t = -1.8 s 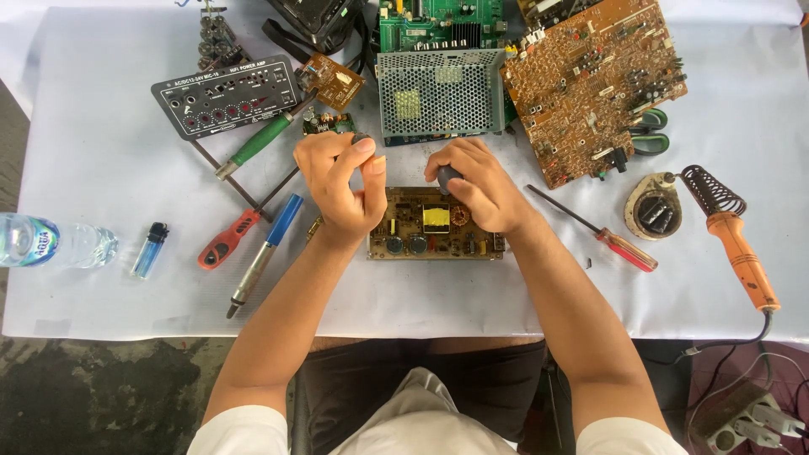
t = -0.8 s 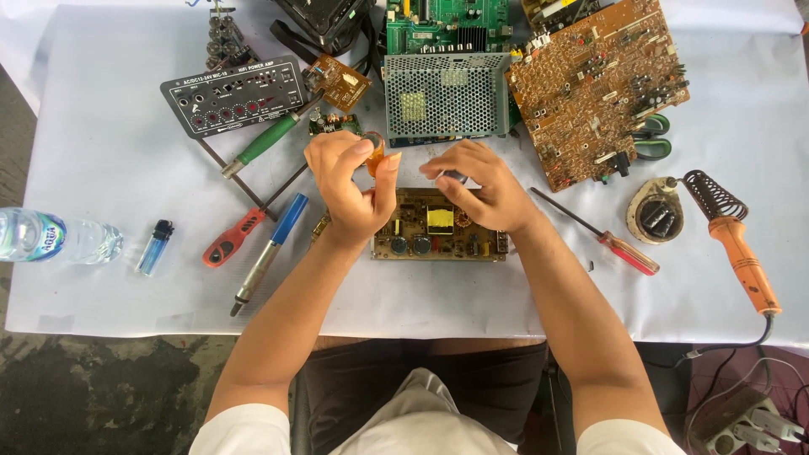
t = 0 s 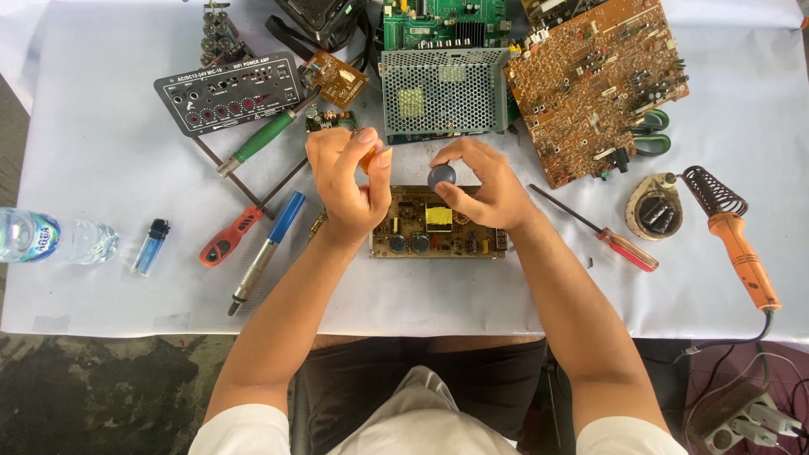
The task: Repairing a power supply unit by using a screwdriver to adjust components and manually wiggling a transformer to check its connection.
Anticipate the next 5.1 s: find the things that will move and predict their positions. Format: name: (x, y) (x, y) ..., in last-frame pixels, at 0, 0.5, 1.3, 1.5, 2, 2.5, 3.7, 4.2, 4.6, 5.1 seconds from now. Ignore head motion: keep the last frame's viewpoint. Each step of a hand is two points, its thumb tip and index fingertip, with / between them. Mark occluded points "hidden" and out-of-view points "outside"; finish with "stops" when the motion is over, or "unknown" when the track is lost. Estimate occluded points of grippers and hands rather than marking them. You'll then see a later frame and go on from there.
screwdriver with blue-gray cap: (442, 178) (444, 180) (457, 185) (459, 180) (430, 202) (424, 206) (422, 206) (425, 211) (422, 207) (428, 214)
left hand: (381, 153)/(378, 135) (376, 155)/(376, 141) (362, 174)/(382, 147) (363, 169)/(381, 143) (364, 166)/(383, 139) (375, 157)/(373, 130) (366, 171)/(377, 143) (361, 170)/(386, 142) (363, 170)/(389, 144) (367, 172)/(395, 148)
right hand: (440, 187)/(432, 165) (447, 180)/(419, 168) (432, 196)/(434, 184) (435, 185)/(442, 176) (409, 227)/(415, 198) (409, 217)/(400, 203) (411, 224)/(409, 201) (415, 223)/(412, 199) (421, 213)/(410, 201) (413, 221)/(407, 215)

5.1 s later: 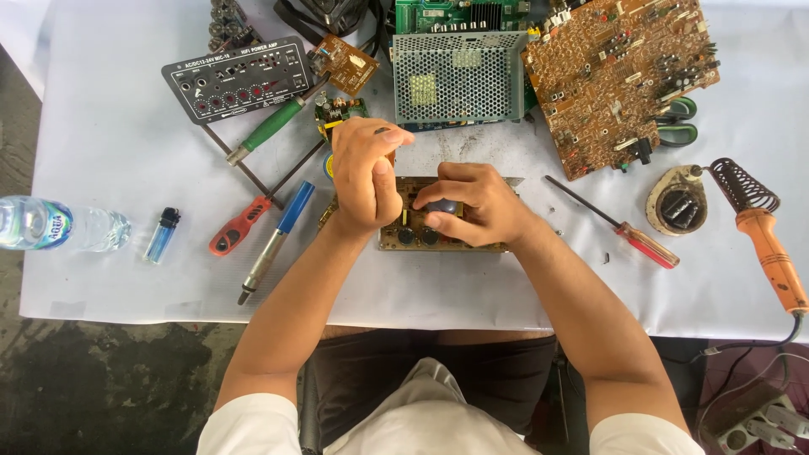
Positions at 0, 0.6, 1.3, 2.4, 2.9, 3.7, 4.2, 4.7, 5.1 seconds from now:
left hand: (377, 164)/(406, 138) (395, 146)/(386, 134) (380, 156)/(399, 129) (397, 146)/(396, 130) (379, 164)/(392, 130) (396, 152)/(389, 131) (399, 151)/(391, 129) (377, 158)/(393, 125) (400, 149)/(387, 125)
right hand: (424, 214)/(418, 208) (416, 205)/(412, 191) (424, 210)/(414, 193) (422, 209)/(407, 195) (421, 214)/(418, 187) (434, 203)/(413, 199) (430, 209)/(418, 189) (430, 210)/(423, 189) (425, 211)/(421, 201)

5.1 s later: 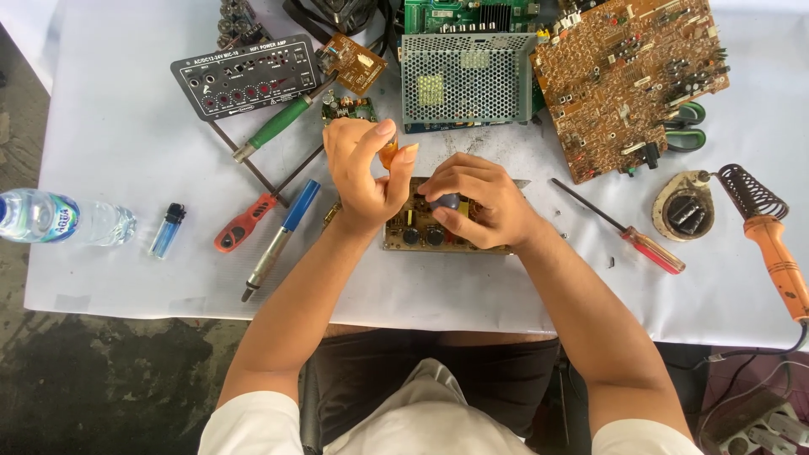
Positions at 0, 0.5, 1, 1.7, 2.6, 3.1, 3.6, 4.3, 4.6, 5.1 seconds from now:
left hand: (408, 149)/(396, 125) (404, 146)/(393, 135) (386, 151)/(400, 133) (402, 146)/(404, 135) (403, 146)/(403, 134) (405, 145)/(393, 129) (404, 144)/(400, 133) (387, 147)/(399, 121) (395, 150)/(402, 128) (400, 142)/(398, 127)
right hand: (431, 211)/(427, 201) (430, 220)/(437, 198) (433, 216)/(422, 192) (431, 212)/(421, 200) (416, 219)/(418, 190) (427, 215)/(421, 188) (422, 216)/(426, 191) (416, 216)/(414, 191) (421, 208)/(422, 185) (415, 213)/(419, 193)

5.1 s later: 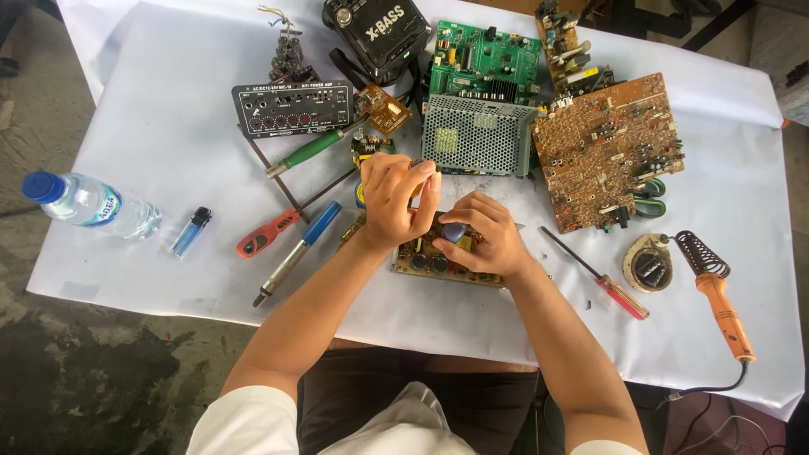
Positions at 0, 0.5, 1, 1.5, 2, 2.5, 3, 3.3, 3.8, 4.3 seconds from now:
left hand: (432, 176)/(436, 164) (412, 192)/(431, 165) (416, 181)/(425, 156) (419, 180)/(427, 154) (420, 182)/(424, 155) (420, 179)/(424, 153) (420, 178)/(424, 150) (421, 178)/(425, 151) (423, 179)/(427, 160) (429, 178)/(423, 163)
right hand: (434, 238)/(440, 221) (450, 232)/(433, 226) (452, 235)/(433, 224) (453, 235)/(438, 224) (452, 235)/(443, 225) (447, 239)/(444, 221) (447, 237)/(443, 223) (452, 235)/(449, 222) (447, 241)/(447, 225) (450, 243)/(443, 226)

